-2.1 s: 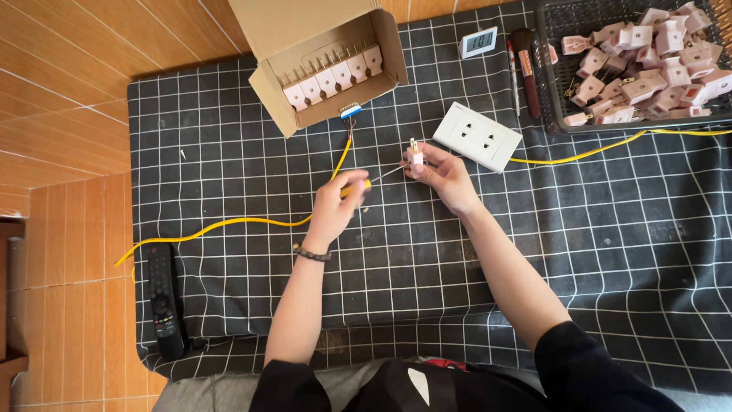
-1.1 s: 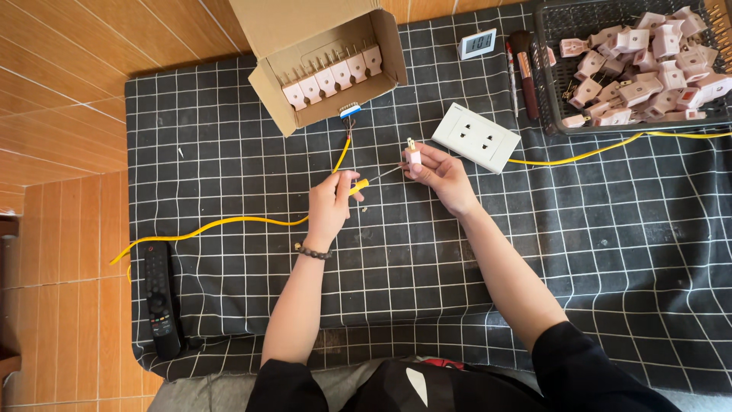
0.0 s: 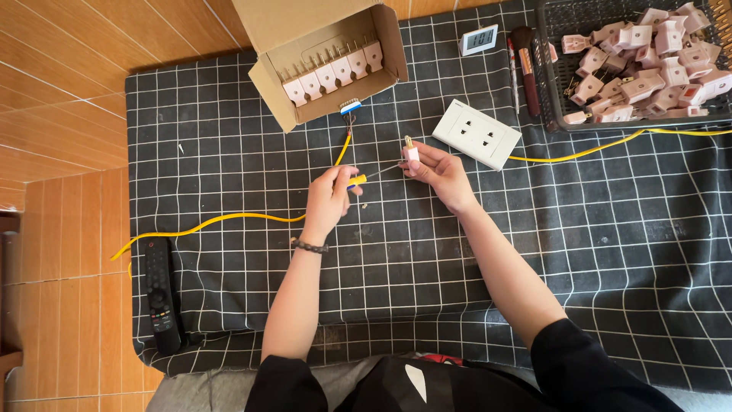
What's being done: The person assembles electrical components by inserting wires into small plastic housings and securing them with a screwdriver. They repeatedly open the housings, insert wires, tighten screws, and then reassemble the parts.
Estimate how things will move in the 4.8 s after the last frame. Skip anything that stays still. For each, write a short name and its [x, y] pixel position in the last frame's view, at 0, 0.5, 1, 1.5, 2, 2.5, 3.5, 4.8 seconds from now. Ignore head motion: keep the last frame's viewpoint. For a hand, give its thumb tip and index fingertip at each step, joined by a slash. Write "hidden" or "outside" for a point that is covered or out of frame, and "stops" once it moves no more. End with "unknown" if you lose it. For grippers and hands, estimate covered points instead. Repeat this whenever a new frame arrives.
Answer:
yellow-handled screwdriver: [365, 179] [358, 181] [355, 179] [354, 179] [351, 179] [352, 180] [320, 154] [318, 158]
pink plug housing cover half: [413, 154] [403, 164] [413, 163] [409, 164] [413, 162] [405, 170] [403, 168] [342, 160]
pink plug housing base half: [407, 156] [400, 167] [409, 165] [406, 165] [410, 163] [402, 171] [403, 170] [416, 167]
brass plug pin: [408, 141] [395, 153] [406, 150] [405, 150] [409, 146] [401, 151] [400, 149] [359, 181]
brass plug pin: hidden [400, 151] hidden hidden hidden hidden [410, 149] [422, 152]
left hand: [347, 173]/[356, 169] [346, 171]/[351, 171] [345, 172]/[349, 170] [344, 172]/[347, 169] [341, 171]/[345, 170] [340, 170]/[345, 172] [343, 167]/[341, 158] [347, 173]/[339, 157]
right hand: [410, 162]/[409, 141] [401, 176]/[408, 150] [407, 172]/[414, 151] [408, 169]/[410, 152] [410, 163]/[410, 149] [404, 168]/[402, 155] [414, 166]/[394, 153] [424, 156]/[411, 148]

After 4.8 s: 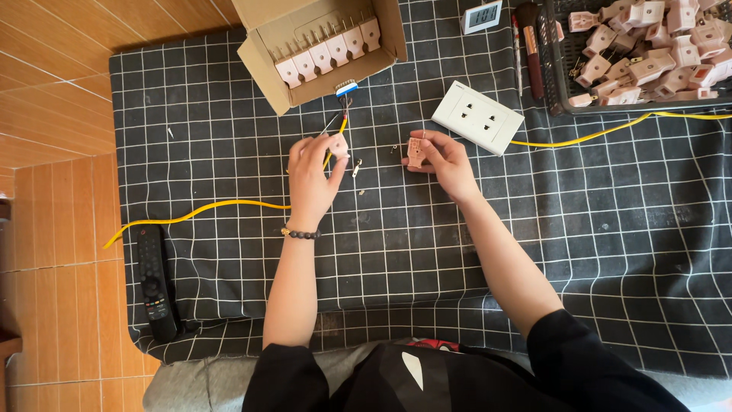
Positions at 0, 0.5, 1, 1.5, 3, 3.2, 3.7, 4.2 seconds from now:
yellow-handled screwdriver: [319, 136] [319, 136] [319, 136] [319, 136] [366, 169] stops
brass plug pin: [357, 168] [357, 168] [365, 164] [384, 178] [418, 150] [415, 150] stops
left hand: [344, 159]/[336, 142] [359, 173]/[351, 167] [364, 167]/[363, 165] [380, 180]/[385, 176] [363, 176]/[365, 166] [358, 173]/[363, 165] [356, 173]/[360, 166] [356, 173]/[361, 158]
right hand: [424, 141]/[411, 133] [415, 147]/[412, 142] [424, 149]/[425, 140] [385, 185]/[382, 177] [422, 145]/[415, 139] [420, 147]/[414, 142] [414, 152]/[410, 151] [415, 150]/[411, 149]

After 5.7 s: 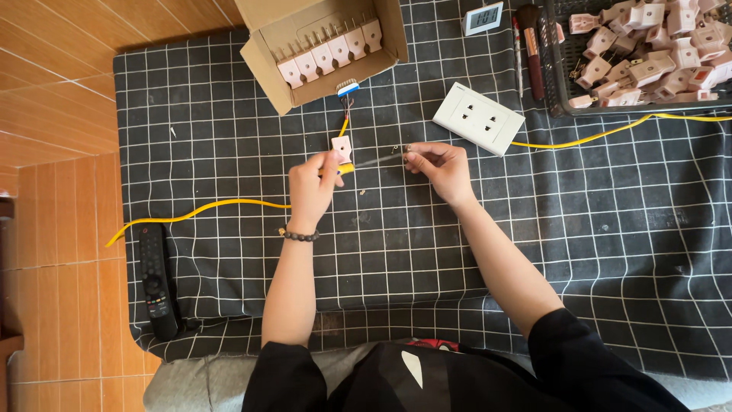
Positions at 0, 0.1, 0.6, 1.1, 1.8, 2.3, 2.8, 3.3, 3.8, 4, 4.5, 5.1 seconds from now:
yellow-handled screwdriver: [355, 167] [340, 159] [342, 157] [344, 160] [367, 166] stops
brass plug pin: [406, 154] [403, 158] [388, 176] stops
left hand: [336, 154]/[344, 162] [323, 148]/[334, 156] [321, 147]/[331, 154] [324, 148]/[334, 156] [362, 173]/[362, 162] [362, 174]/[362, 163] [361, 173]/[364, 164] [357, 172]/[369, 163] [357, 170]/[364, 160] [353, 165]/[361, 163] [360, 172]/[365, 157] [357, 166]/[365, 163]
right hand: [407, 154]/[407, 148] [401, 159]/[404, 153] [426, 145]/[424, 140] [420, 154]/[417, 149] [430, 138]/[428, 138] [426, 143]/[421, 140] [423, 147]/[419, 141] stops

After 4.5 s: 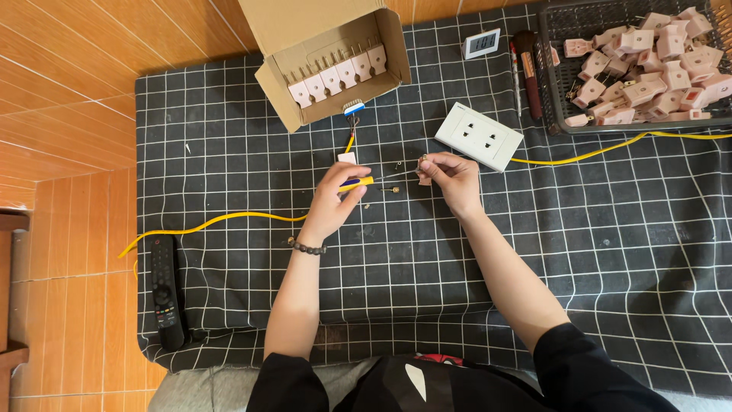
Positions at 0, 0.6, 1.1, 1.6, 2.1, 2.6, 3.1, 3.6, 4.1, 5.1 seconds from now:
yellow-handled screwdriver: [372, 180] [372, 181] [373, 178] [299, 157] [309, 162] stops
yellow cable with stripped end: [257, 214] [257, 214] [257, 214] [257, 214] [258, 214] [263, 213] [280, 205] [277, 209] stops
left hand: [364, 184]/[368, 171] [361, 179]/[369, 176] [366, 182]/[370, 169] [299, 162]/[295, 157] [336, 175]/[334, 162] [375, 173]/[381, 158] [403, 172]/[408, 160] [403, 172]/[406, 162] [402, 172]/[405, 167] [399, 174]/[399, 175]
right hand: [418, 162]/[419, 158] [420, 160]/[421, 158] [420, 161]/[419, 158] [420, 156]/[421, 152] [427, 154]/[426, 152] [439, 148]/[435, 147] [437, 150]/[433, 149] [427, 160]/[423, 158] [425, 159]/[423, 157] [414, 169]/[414, 164]

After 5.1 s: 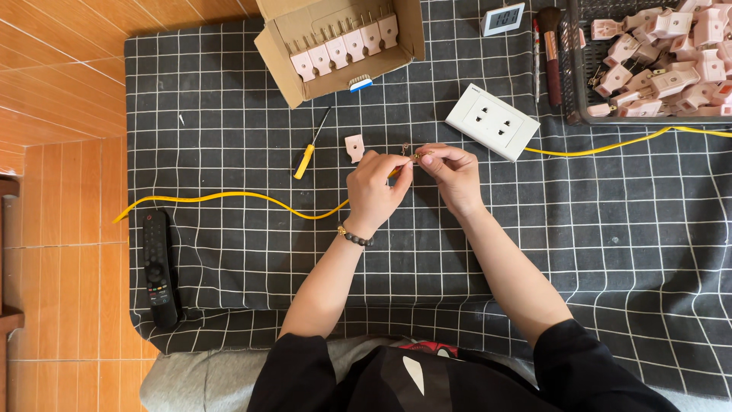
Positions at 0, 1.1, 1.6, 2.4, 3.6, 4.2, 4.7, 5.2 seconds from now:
brass plug pin: [419, 157] [423, 153] [422, 154] [420, 155] [414, 168] [409, 175] [418, 157] [419, 158]
right hand: [423, 156]/[424, 151] [430, 153]/[430, 154] [425, 155]/[426, 154] [425, 153]/[426, 152] [413, 169]/[416, 167] [409, 174]/[411, 171] [421, 155]/[424, 153] [419, 157]/[422, 154]

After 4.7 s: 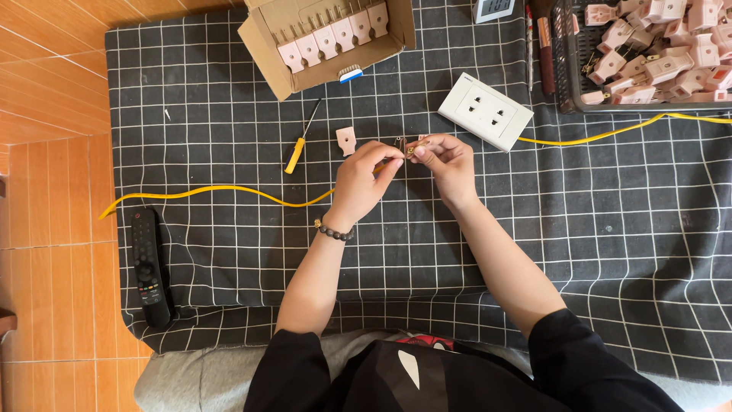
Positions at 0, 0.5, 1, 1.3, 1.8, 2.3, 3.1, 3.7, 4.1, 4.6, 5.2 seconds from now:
yellow-handled screwdriver: [302, 138] [302, 138] [302, 138] [302, 138] [327, 129] [359, 154] stops
brass plug pin: [412, 149] [412, 149] [409, 154] [413, 145] [427, 136] [424, 140] [423, 142] [421, 141] stops
yellow cable with stripped end: [262, 193] [263, 190] [262, 188] [261, 188] [260, 177] [260, 181] [261, 183] [260, 182] [260, 182] [260, 183] [258, 187]
left hand: [401, 160]/[402, 159] [395, 154]/[397, 156] [394, 152]/[397, 151] [322, 137]/[314, 120] [311, 127]/[314, 120] [356, 157]/[356, 151] [358, 161]/[359, 151] [357, 160]/[360, 147] [360, 160]/[359, 149] [354, 152]/[359, 141] [350, 153]/[357, 138]
right hand: [415, 146]/[417, 144] [413, 148]/[416, 145] [411, 151]/[414, 148] [413, 145]/[417, 142] [430, 132]/[432, 130] [427, 139]/[428, 134] [419, 146]/[422, 140] stops

